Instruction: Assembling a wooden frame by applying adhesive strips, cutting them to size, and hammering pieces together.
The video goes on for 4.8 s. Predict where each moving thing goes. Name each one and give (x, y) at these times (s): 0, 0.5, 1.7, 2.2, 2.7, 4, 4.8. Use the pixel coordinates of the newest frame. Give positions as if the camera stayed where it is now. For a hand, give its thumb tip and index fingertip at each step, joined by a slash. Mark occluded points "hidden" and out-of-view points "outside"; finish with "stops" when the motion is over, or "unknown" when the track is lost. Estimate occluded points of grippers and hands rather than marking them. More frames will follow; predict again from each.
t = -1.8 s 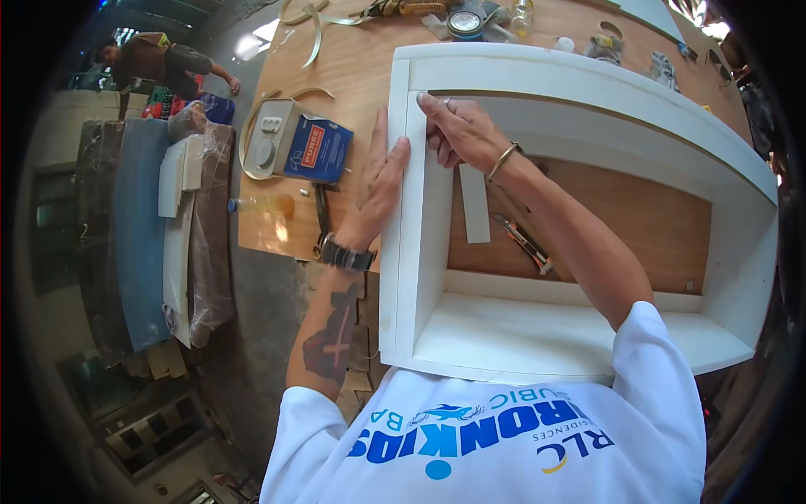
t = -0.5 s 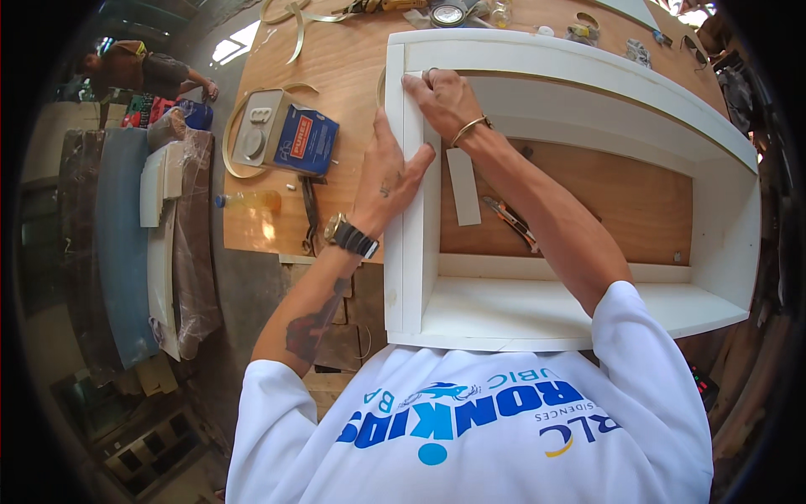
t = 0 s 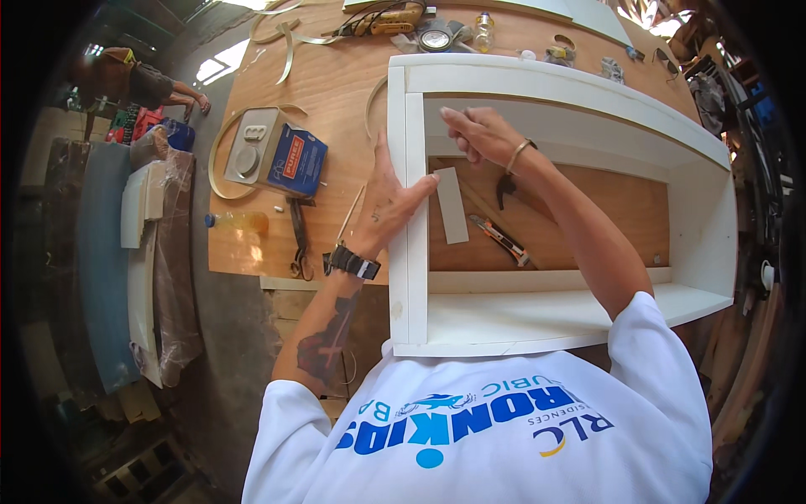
left hand: (425, 174)/(385, 123) (431, 176)/(388, 127) (376, 52)/(412, 45) (387, 46)/(419, 52) (414, 140)/(411, 109) (402, 90)/(390, 107) (446, 139)/(394, 112)
right hand: (445, 114)/(459, 139) (457, 209)/(471, 197) (432, 95)/(433, 122) (426, 94)/(435, 110) (478, 162)/(475, 165) (426, 99)/(423, 104) (477, 132)/(473, 120)

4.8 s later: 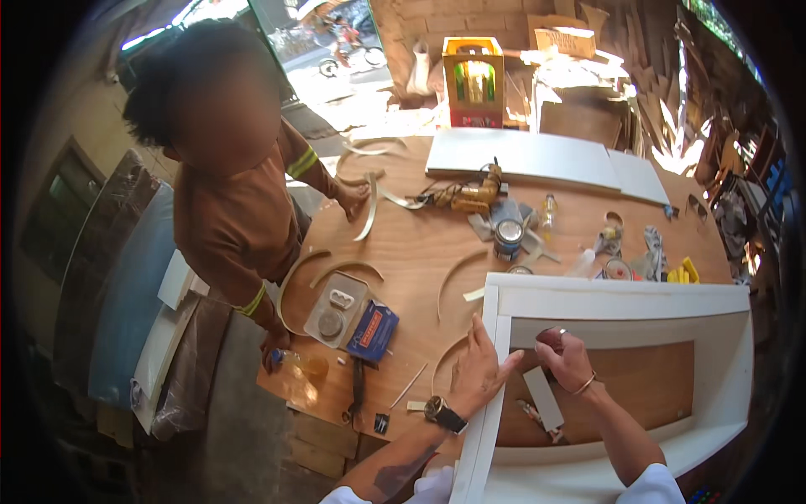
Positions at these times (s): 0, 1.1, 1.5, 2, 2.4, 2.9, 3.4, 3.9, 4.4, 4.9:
left hand: (517, 350)/(476, 317) (489, 388)/(464, 385) (487, 389)/(459, 385) (484, 411)/(456, 409) (483, 411)/(456, 410) (480, 408)/(455, 407) (481, 405)/(457, 408) (483, 403)/(456, 406) (481, 404)/(456, 403) (492, 358)/(464, 359)
right hand: (541, 343)/(539, 331) (492, 350)/(462, 335) (491, 349)/(459, 332) (489, 376)/(457, 351) (487, 379)/(456, 352) (491, 373)/(461, 348) (534, 393)/(549, 359) (542, 381)/(545, 360) (503, 332)/(464, 315) (492, 324)/(461, 313)

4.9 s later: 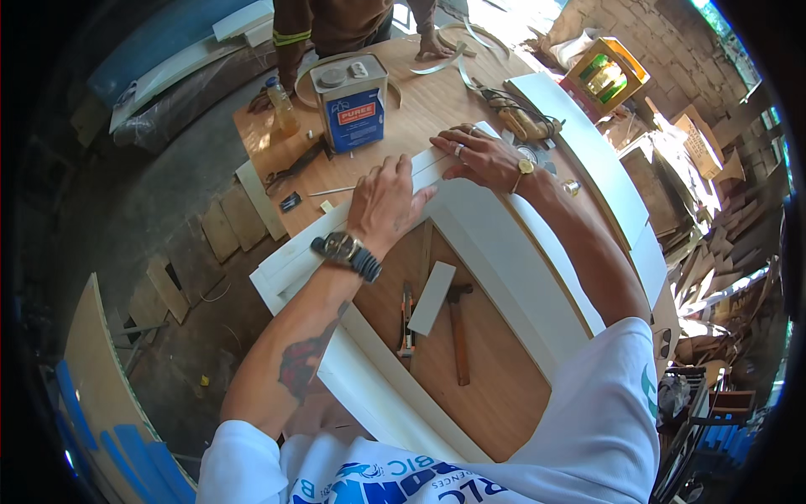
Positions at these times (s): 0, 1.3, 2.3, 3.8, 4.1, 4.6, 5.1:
claw hammer with wooden handle: (458, 330) (458, 330) (458, 330) (455, 227) (464, 228) (475, 234) (465, 218)
left hand: (424, 190)/(403, 168) (423, 169)/(405, 158) (448, 191)/(450, 156) (449, 192)/(451, 163) stops
right hand: (449, 175)/(435, 139) (452, 171)/(440, 140) (473, 269)/(479, 261) (495, 215)/(473, 217) (503, 218)/(484, 220) stops

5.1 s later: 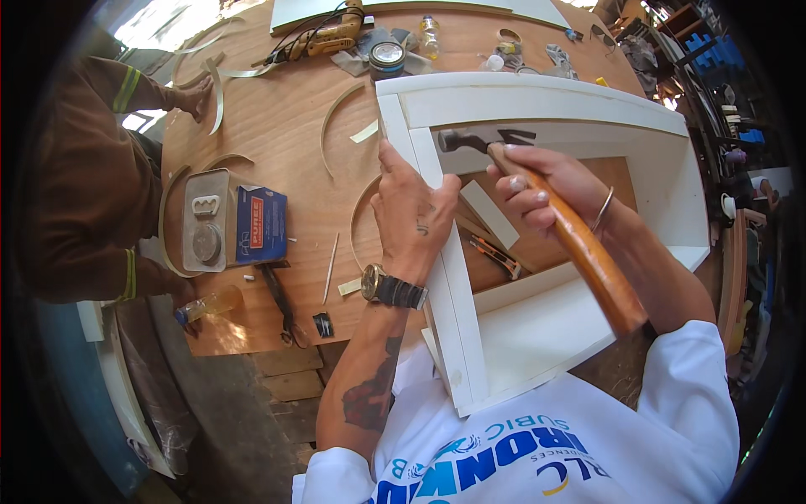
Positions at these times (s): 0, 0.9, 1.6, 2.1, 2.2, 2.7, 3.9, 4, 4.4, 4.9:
claw hammer with wooden handle: (554, 214) (552, 212) (566, 203) (557, 201) (592, 211) (587, 340) (559, 346) (555, 354) (594, 359) (560, 382)
left hand: (445, 179)/(398, 153) (444, 180)/(397, 152) (442, 182)/(396, 154) (448, 177)/(391, 151) (454, 167)/(387, 141) (454, 219)/(442, 218) unknown
right hand: (519, 151)/(514, 168) (502, 144)/(492, 163) (501, 135)/(493, 154) (499, 132)/(485, 152) (548, 141)/(532, 159) (578, 288)/(555, 303) (551, 288)/(526, 308) (551, 285)/(527, 304) (584, 310)/(560, 322) (558, 329)/(533, 347)

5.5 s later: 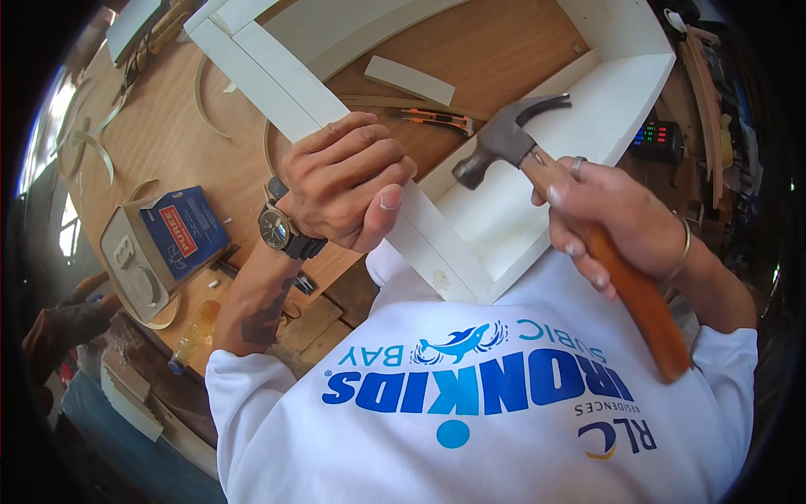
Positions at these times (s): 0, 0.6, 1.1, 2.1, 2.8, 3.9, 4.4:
claw hammer with wooden handle: (586, 227) (526, 270) (535, 278) (452, 46) (481, 17) (481, 17) (489, 59)
small white rectangular board: (411, 81) (411, 81) (411, 81) (411, 81) (409, 43) (402, 130) (394, 136)
left hand: (396, 182)/(407, 172) (395, 174)/(401, 169) (392, 180)/(404, 168) (389, 186)/(392, 178) (376, 67)/(369, 72) (392, 134)/(404, 61) (372, 103)/(382, 72)
right hand: (563, 185)/(544, 198) (525, 277)/(514, 248) (535, 291)/(524, 267) (453, 52)/(444, 47) (432, 67)/(440, 45) (410, 213)/(453, 154) (491, 57)/(497, 53)

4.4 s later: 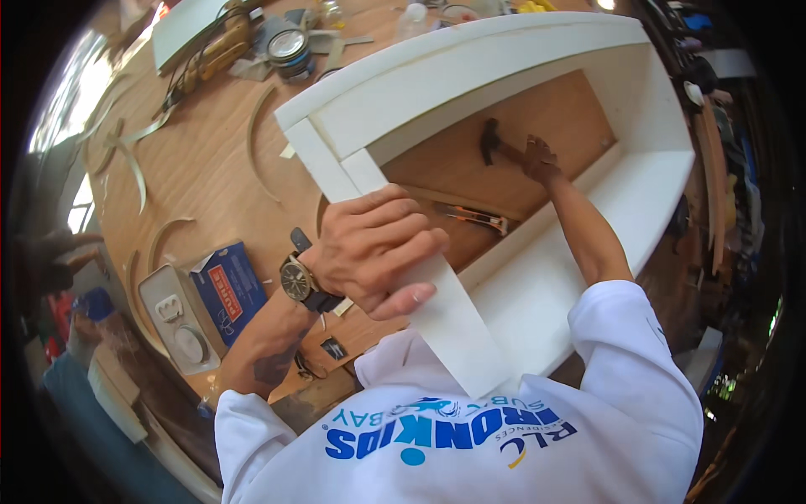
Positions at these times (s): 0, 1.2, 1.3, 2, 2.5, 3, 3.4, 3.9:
claw hammer with wooden handle: (514, 152) (582, 337) (580, 336) (594, 334) (566, 313) (542, 301) (555, 264) (521, 293)
small white rectangular board: (447, 318) (402, 385) (400, 386) (402, 355) (416, 347) (421, 318) (419, 318) (415, 312)
left hand: (429, 277)/(437, 239) (422, 240)/(424, 239) (423, 239)/(421, 239) (418, 239)/(422, 236) (415, 236)/(413, 234) (391, 204)/(400, 196) (396, 210)/(403, 203) (399, 221)/(402, 216)
right hand: (516, 150)/(521, 144) (583, 346)/(565, 328) (579, 346)/(563, 328) (583, 331)/(577, 319) (549, 344)/(547, 339) (540, 326)/(538, 315) (533, 313)/(538, 284) (526, 333)/(534, 307)

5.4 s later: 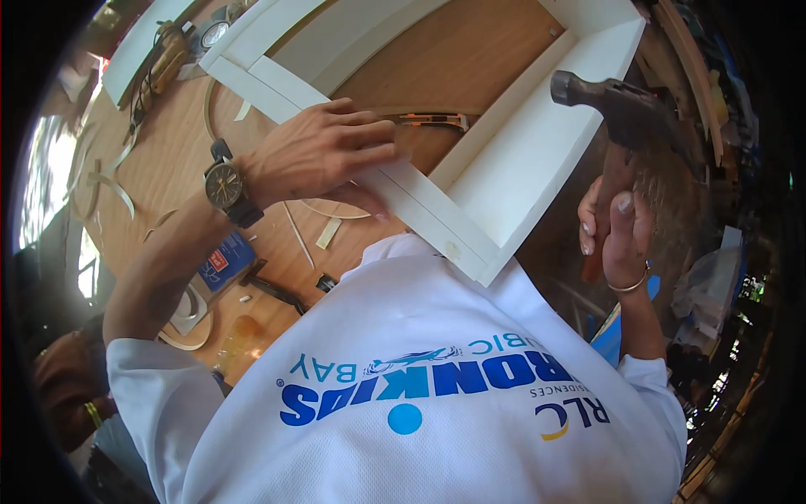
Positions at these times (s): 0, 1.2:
claw hammer with wooden handle: (617, 157) (604, 226)
left hand: (376, 217)/(402, 147) (359, 124)/(362, 119)
right hand: (627, 193)/(588, 198) (617, 224)/(594, 221)

